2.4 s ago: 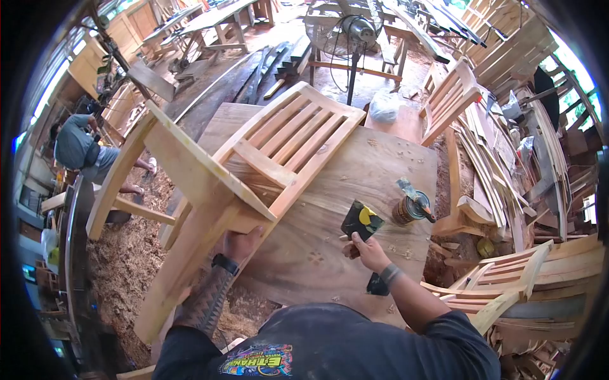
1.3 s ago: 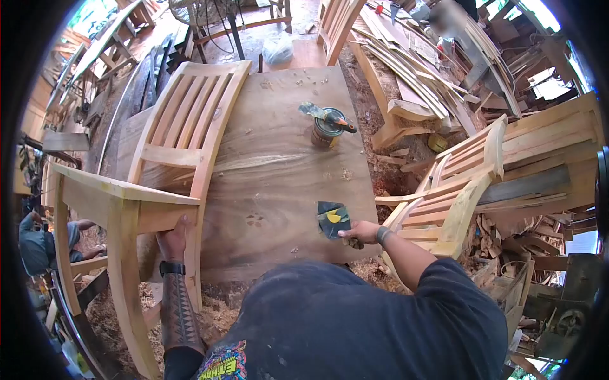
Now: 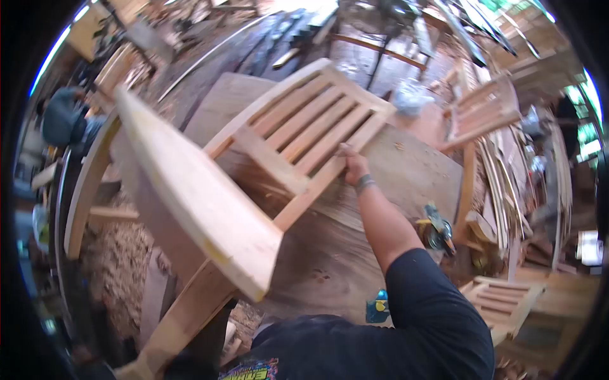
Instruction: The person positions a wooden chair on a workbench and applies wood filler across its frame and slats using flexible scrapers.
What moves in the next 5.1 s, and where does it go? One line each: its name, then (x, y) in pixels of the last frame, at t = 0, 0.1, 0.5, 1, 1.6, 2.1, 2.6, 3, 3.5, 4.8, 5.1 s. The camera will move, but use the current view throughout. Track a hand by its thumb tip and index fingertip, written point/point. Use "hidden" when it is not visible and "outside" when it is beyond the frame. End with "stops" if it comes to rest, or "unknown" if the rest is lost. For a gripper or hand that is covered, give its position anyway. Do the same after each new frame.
unfinished wooden slat-back chair: (266, 163) (268, 164) (273, 185) (278, 200) (261, 206) (224, 207) (265, 192) stops
left hand: (270, 266)/(266, 253) (267, 275)/(264, 260) (253, 291)/(250, 277) (180, 236)/(179, 223) (148, 229)/(153, 217) (117, 85)/(126, 76) (216, 79)/(221, 77) (170, 131)/(176, 125) (244, 295)/(243, 296) (332, 333)/(331, 329) (330, 334)/(330, 329)
right hand: (341, 144)/(341, 144) (341, 143)/(340, 142) (346, 176)/(344, 172) (355, 205)/(361, 206) (341, 217)/(342, 217) (275, 272)/(274, 272) (294, 257)/(290, 259) (282, 285)/(286, 289) (372, 323)/(389, 322) (370, 325)/(393, 314) (380, 324)/(396, 301)

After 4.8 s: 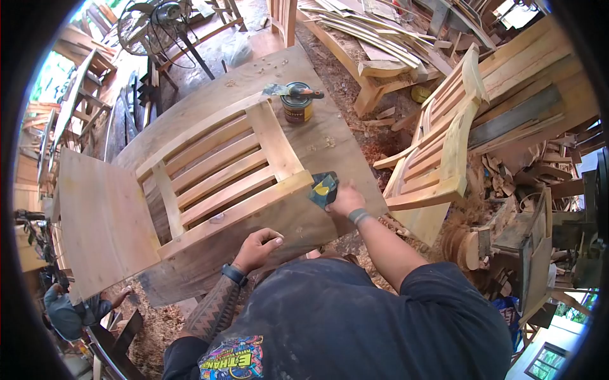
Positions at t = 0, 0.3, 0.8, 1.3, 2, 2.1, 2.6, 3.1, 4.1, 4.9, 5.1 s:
flexible scraper with yellow filler blob: (324, 192) (323, 194) (322, 194) (324, 193) (341, 159) (342, 156) (349, 151) (334, 156) (259, 174) (292, 237) (292, 244)
plain dark blue flexible scraper: (321, 179) (321, 179) (321, 179) (321, 179) (321, 179) (321, 179) (321, 179) hidden hidden (335, 157) (344, 156)
left hand: (279, 240)/(280, 239) (277, 242)/(278, 240) (280, 245)/(281, 244) (320, 239)/(314, 211) (339, 207)/(342, 180) (343, 204)/(345, 178) (347, 202)/(350, 179) (334, 178)/(341, 179) (240, 162)/(245, 174) (281, 223)/(282, 225) (281, 231)/(281, 234)
right hand: (328, 212)/(341, 185) (338, 203)/(327, 173) (342, 197)/(326, 171) (332, 183)/(349, 152) (348, 147)/(348, 142) (349, 151)/(347, 140) (354, 158)/(361, 143) (339, 165)/(341, 159) (318, 146)/(311, 142) (332, 166)/(356, 131) (342, 159)/(359, 136)

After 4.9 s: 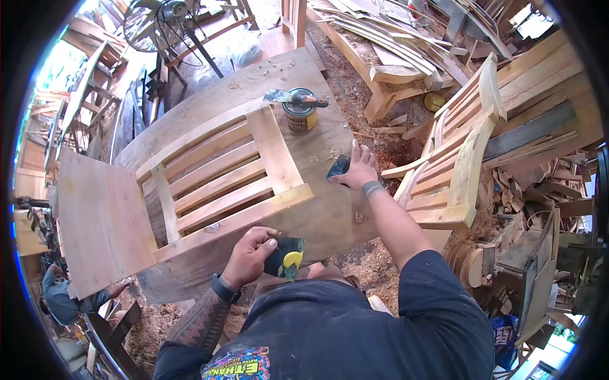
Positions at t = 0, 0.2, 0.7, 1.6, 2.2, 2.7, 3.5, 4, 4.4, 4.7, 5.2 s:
flexible scraper with yellow filler blob: (284, 257) (283, 264) (231, 238) (206, 255) (209, 232) (190, 223) (201, 242) stops
plain dark blue flexible scraper: (339, 169) (349, 168) (350, 175) (295, 219) (228, 219) (247, 196) (263, 170) (251, 153) (254, 142) (253, 154) (256, 140)
left hand: (272, 243)/(273, 245) (272, 252)/(272, 254) (208, 243)/(220, 222) (192, 259)/(197, 241) (191, 227)/(202, 222) (177, 220)/(186, 215) (188, 242)/(195, 237) stops
right hand: (334, 180)/(362, 143) (345, 173)/(366, 148) (350, 169)/(347, 173) (298, 213)/(294, 218) (258, 220)/(224, 224) (259, 198)/(247, 196) (274, 176)/(264, 165) (259, 155)/(250, 149) (264, 142)/(255, 138) (265, 158)/(256, 151) (264, 140)/(257, 137)

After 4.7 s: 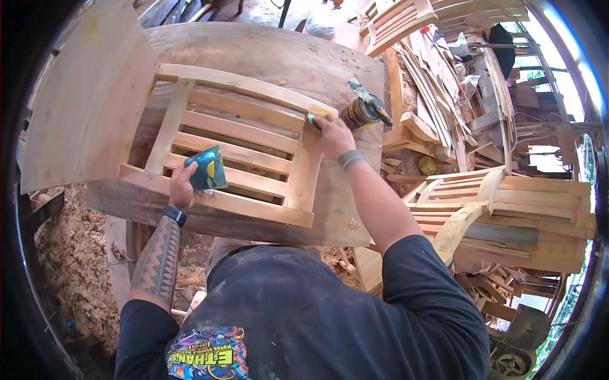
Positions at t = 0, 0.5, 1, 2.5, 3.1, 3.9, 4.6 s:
plain dark blue flexible scraper: (314, 122) (322, 111) (334, 119) (296, 211) (309, 152) (282, 236) (298, 211)
right hand: (323, 133)/(316, 121) (330, 117)/(323, 109) (336, 123)/(335, 116) (309, 220)/(298, 205) (319, 159)/(312, 153) (293, 245)/(284, 230) (312, 219)/(305, 208)

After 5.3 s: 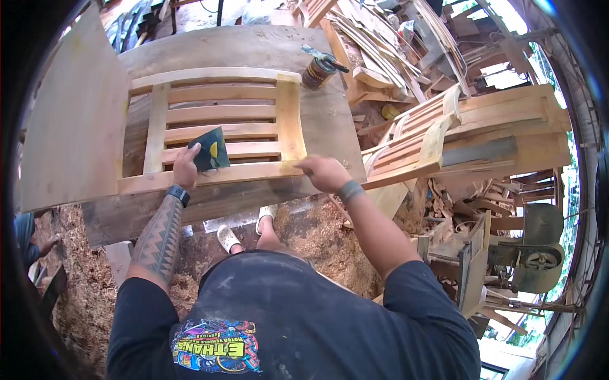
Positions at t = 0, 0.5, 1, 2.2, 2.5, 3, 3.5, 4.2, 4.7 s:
flexible scraper with yellow filler blob: (209, 151) (206, 152) (204, 154) (247, 152) (259, 143) (183, 167) (157, 181) hidden hidden
plain dark blue flexible scraper: (299, 166) (314, 128) (317, 164) (295, 135) (297, 141) (246, 170) (191, 174) (160, 82) (156, 97)
left hand: (195, 153)/(198, 147) (190, 155)/(195, 147) (187, 158)/(193, 148) (229, 146)/(243, 139) (237, 144)/(251, 138) (167, 166)/(183, 157) (147, 178)/(158, 176) unknown
right hand: (309, 172)/(299, 167) (316, 131)/(313, 125) (320, 166)/(312, 160) (301, 143)/(302, 127) (298, 158)/(300, 130) (259, 174)/(239, 157) (211, 165)/(179, 170) (163, 80)/(161, 79) (162, 100)/(157, 95)

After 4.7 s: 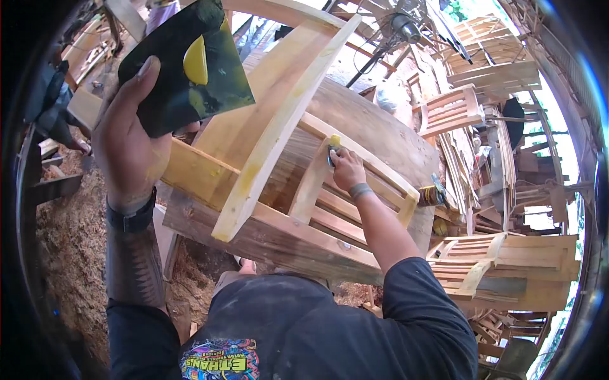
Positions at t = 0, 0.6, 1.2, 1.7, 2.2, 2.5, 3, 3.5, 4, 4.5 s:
plain dark blue flexible scraper: (332, 156) (330, 152) (321, 165) (305, 202) (327, 171) (308, 192) (290, 236) (291, 224) (290, 233) (295, 231)
left hand: (152, 96)/(156, 61) (153, 91)/(155, 58) (127, 88)/(156, 57) (130, 91)/(151, 56) (141, 73)/(168, 63) (141, 69)/(169, 65) (142, 73)/(165, 61) (136, 79)/(159, 57) (171, 102)/(159, 56) (169, 98)/(158, 54)
right hand: (338, 164)/(333, 153) (337, 160)/(329, 155) (326, 174)/(321, 162) (314, 211)/(307, 203) (331, 178)/(323, 171) (314, 201)/(308, 198) (298, 244)/(294, 233) (299, 233)/(295, 224) (300, 246)/(295, 235) (303, 235)/(294, 228)

